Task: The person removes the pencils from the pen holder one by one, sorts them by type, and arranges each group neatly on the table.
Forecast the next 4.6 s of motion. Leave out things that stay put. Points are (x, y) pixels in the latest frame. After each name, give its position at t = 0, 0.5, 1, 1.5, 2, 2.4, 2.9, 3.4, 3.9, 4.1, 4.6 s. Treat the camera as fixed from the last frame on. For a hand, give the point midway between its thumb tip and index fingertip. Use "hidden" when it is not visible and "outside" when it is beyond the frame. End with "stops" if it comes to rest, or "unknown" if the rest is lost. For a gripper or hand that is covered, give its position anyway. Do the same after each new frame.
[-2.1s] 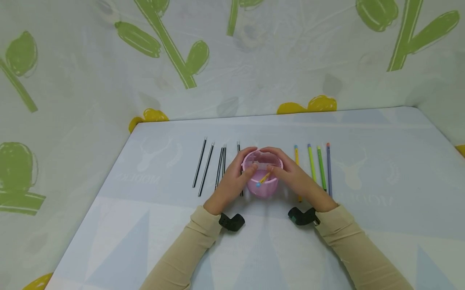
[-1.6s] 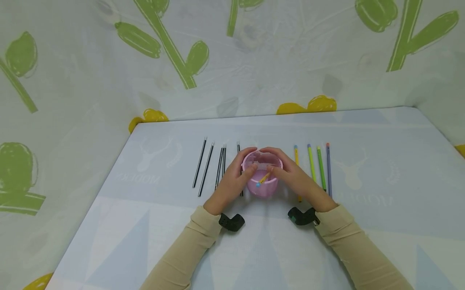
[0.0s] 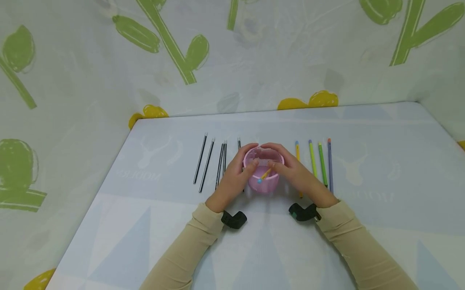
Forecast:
yellow pencil with blue eraser: (265, 175) (265, 175) (265, 175) (265, 175) (265, 175) (257, 171) (258, 170) (260, 170) (260, 170) (256, 167) (255, 165)
left hand: (257, 153) (256, 154) (256, 152) (248, 151) (248, 151) (247, 151) (253, 152) (254, 156) (266, 157) (264, 154) (261, 154)

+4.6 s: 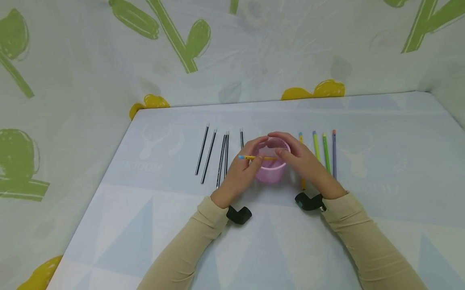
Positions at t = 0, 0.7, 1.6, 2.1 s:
yellow pencil with blue eraser: (258, 158) (257, 157) (254, 158) (273, 148)
right hand: (271, 142) (271, 144) (254, 162) (273, 151)

